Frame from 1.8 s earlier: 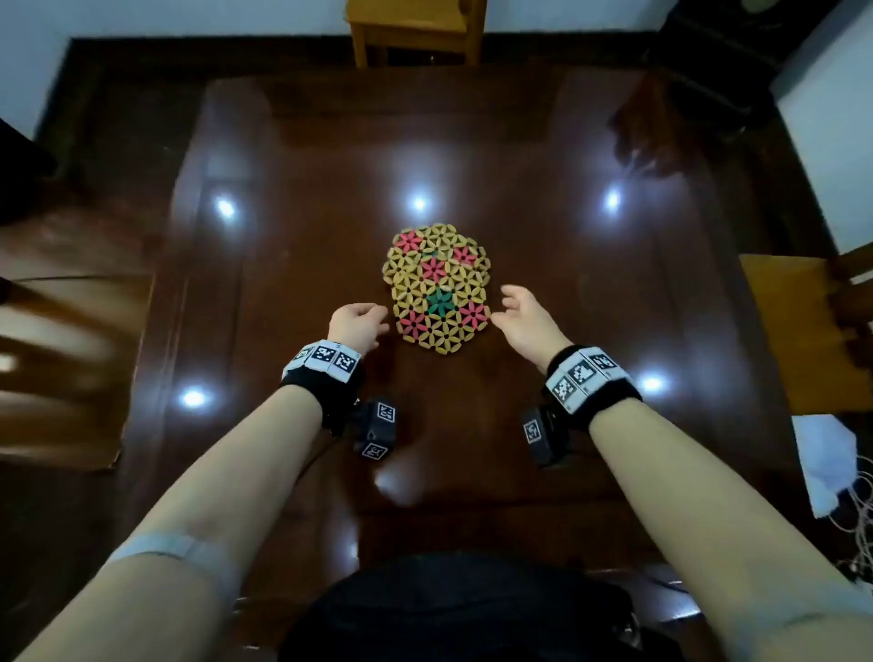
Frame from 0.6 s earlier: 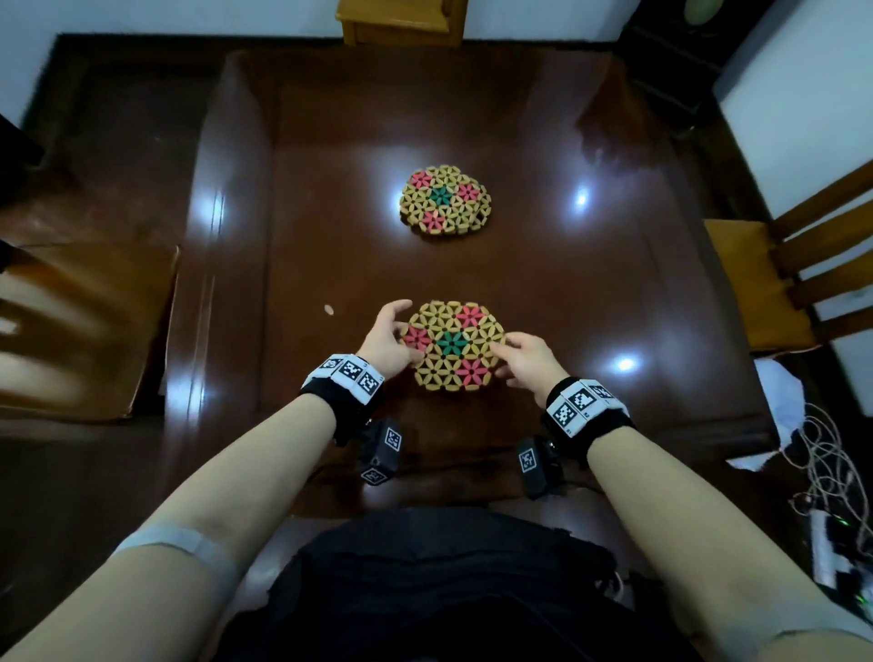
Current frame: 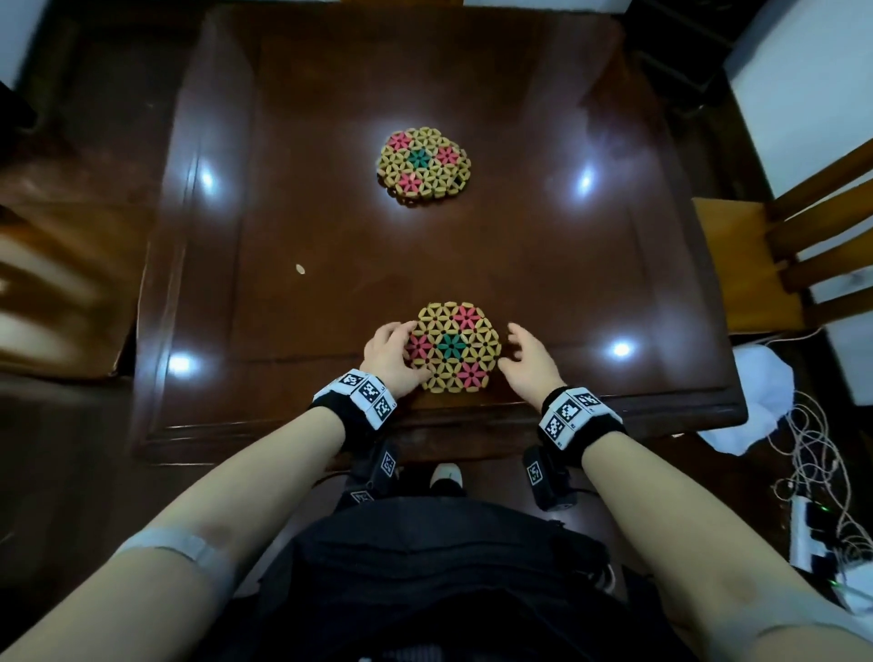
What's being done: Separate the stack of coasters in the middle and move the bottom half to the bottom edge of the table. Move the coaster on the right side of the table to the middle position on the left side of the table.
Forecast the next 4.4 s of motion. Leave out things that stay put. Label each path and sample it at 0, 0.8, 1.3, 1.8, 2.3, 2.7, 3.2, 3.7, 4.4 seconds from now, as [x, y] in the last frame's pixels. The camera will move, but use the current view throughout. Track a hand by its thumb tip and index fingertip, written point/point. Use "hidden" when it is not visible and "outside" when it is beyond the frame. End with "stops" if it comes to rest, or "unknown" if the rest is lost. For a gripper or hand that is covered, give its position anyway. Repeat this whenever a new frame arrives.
left hand: [429, 368]/[411, 320] [436, 386]/[424, 341] [434, 387]/[424, 345] [434, 389]/[425, 345] [433, 388]/[426, 344] [403, 368]/[395, 342] [216, 393]/[234, 387] [156, 351]/[177, 349] [296, 200]/[309, 202]
right hand: [498, 359]/[509, 324] [486, 383]/[478, 347] [486, 386]/[478, 349] [486, 388]/[480, 351] [485, 388]/[479, 351] [484, 390]/[478, 346] [336, 402]/[336, 365] [293, 386]/[303, 358] [389, 200]/[427, 169]

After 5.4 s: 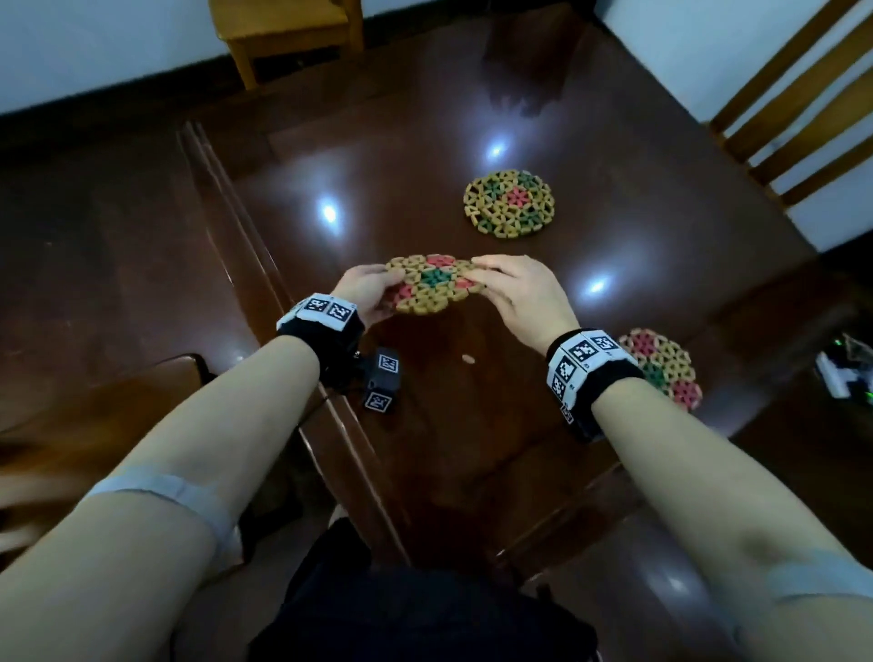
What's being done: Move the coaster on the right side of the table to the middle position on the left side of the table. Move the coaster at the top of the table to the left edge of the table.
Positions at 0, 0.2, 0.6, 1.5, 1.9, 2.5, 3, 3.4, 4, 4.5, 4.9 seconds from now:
bamboo coaster with green center and pink flowers: [434, 281] [419, 308] [403, 354] [361, 280] [360, 285] [350, 291] [347, 291] stops
left hand: [403, 270]/[406, 273] [378, 308]/[386, 298] [362, 346]/[371, 329] [347, 241]/[343, 235] [335, 258]/[346, 227] [317, 278]/[356, 261] [315, 276]/[356, 260] [315, 278]/[356, 261] [315, 278]/[355, 260] [362, 197]/[376, 188] [461, 170]/[467, 165]
right hand: [480, 287]/[466, 276] [477, 336]/[482, 300] [442, 377]/[447, 369] [379, 301]/[391, 296] [368, 296]/[398, 285] [330, 318]/[364, 291] [326, 317]/[360, 291] [325, 317]/[360, 292] [326, 318]/[360, 292] [410, 283]/[423, 275] [486, 228]/[505, 236]

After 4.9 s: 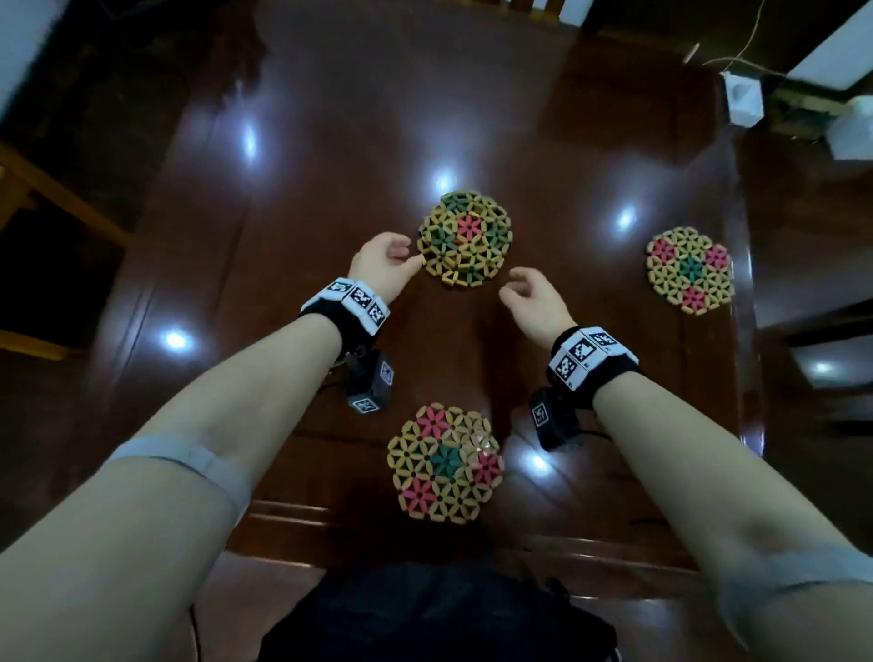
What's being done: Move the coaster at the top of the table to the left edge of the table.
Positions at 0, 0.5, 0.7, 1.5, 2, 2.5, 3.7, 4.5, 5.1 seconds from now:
bamboo coaster with pink center and green flowers: [467, 232] [467, 234] [469, 234] [472, 219] [413, 311] [230, 350] [145, 222] [220, 194] [254, 180]
left hand: [421, 259]/[408, 244] [441, 246]/[421, 239] [441, 245]/[435, 228] [420, 256]/[408, 239] [366, 298]/[362, 287] [177, 338]/[175, 324] [114, 182]/[130, 174] [211, 149]/[229, 151] [257, 137]/[284, 144]
right hand: [500, 290]/[507, 276] [485, 271]/[508, 263] [480, 278]/[500, 268] [487, 223]/[485, 216] [442, 313]/[458, 288] [255, 347]/[268, 331] [148, 227]/[173, 225] [204, 198]/[258, 228] [235, 191]/[280, 214]

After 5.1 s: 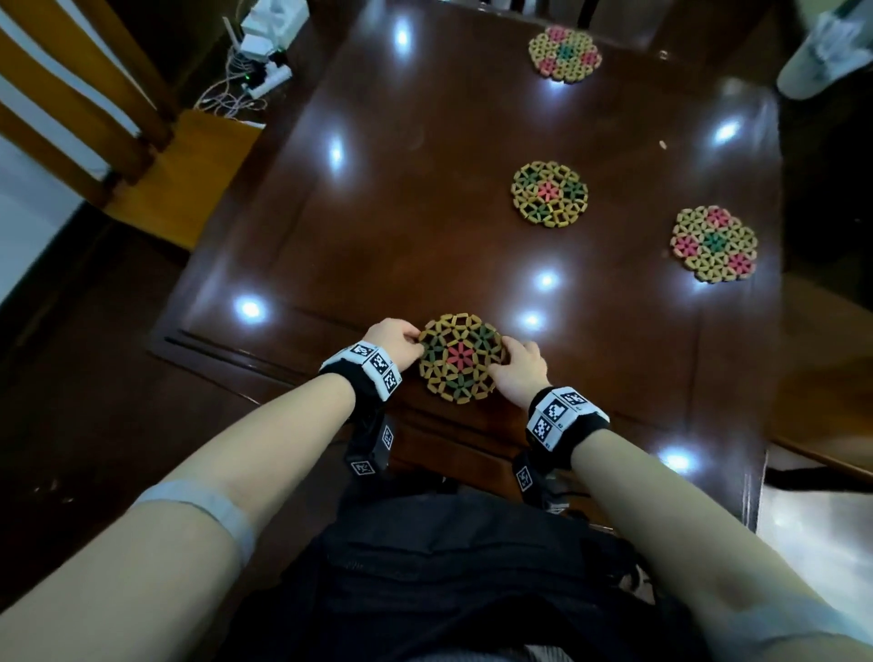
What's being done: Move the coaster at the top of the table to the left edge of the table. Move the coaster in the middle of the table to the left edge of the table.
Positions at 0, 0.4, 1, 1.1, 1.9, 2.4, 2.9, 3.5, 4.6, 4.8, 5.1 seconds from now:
bamboo coaster with pink center and green flowers: [548, 192] [548, 192] [548, 192] [548, 192] [548, 192] [548, 192] [548, 192] [548, 192] [526, 235] [513, 245] [495, 242]
left hand: [424, 344]/[417, 330] [430, 371]/[443, 326] [429, 385]/[445, 340] [428, 384]/[445, 340] [430, 376]/[449, 337] [427, 365]/[444, 344] [412, 339]/[446, 342] [430, 314]/[453, 313] [516, 216]/[488, 199] [514, 223]/[497, 225] [496, 216]/[474, 227]
right hand: [487, 366]/[497, 339] [475, 387]/[495, 343] [472, 403]/[496, 361] [473, 403]/[497, 360] [471, 398]/[500, 359] [469, 395]/[494, 360] [486, 385]/[493, 363] [503, 363]/[504, 344] [550, 232]/[567, 223] [543, 234]/[553, 230] [523, 240]/[529, 237]

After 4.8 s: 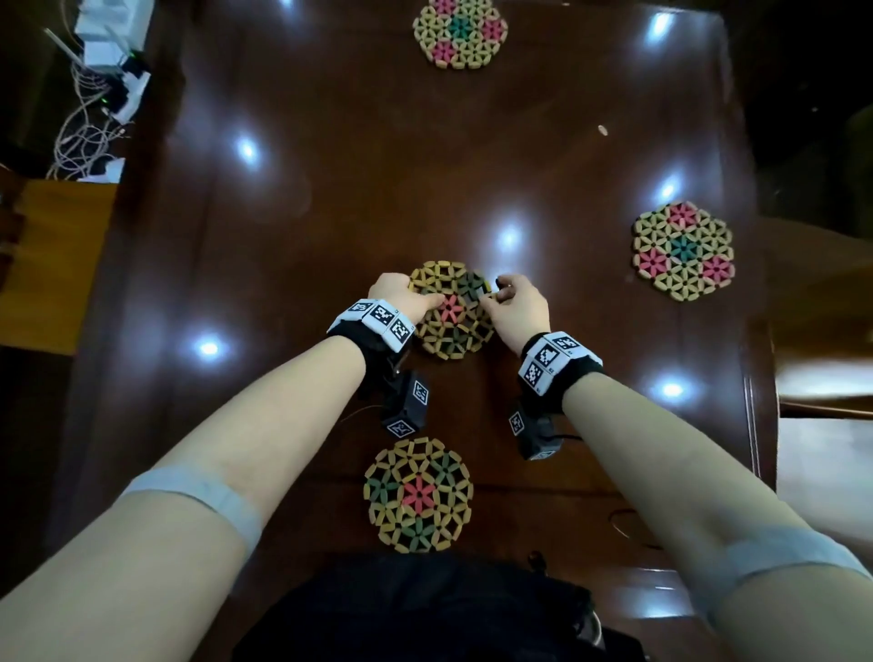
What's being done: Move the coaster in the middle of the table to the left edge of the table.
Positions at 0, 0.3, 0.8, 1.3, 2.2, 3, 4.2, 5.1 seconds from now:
bamboo coaster with pink center and green flowers: [452, 310] [424, 325] [298, 416] [107, 518] [20, 398] [68, 293] [154, 219] [144, 218]
left hand: [445, 293]/[425, 306] [419, 302]/[397, 318] [293, 369]/[290, 381] [123, 459]/[135, 458] [31, 350]/[59, 352] [99, 253]/[119, 249] [177, 209]/[208, 199] [165, 213]/[198, 200]
right hand: [483, 295]/[495, 281] [460, 316]/[466, 312] [373, 387]/[380, 379] [205, 465]/[205, 468] [113, 393]/[145, 388] [133, 326]/[163, 308] [195, 276]/[235, 250] [190, 270]/[229, 246]

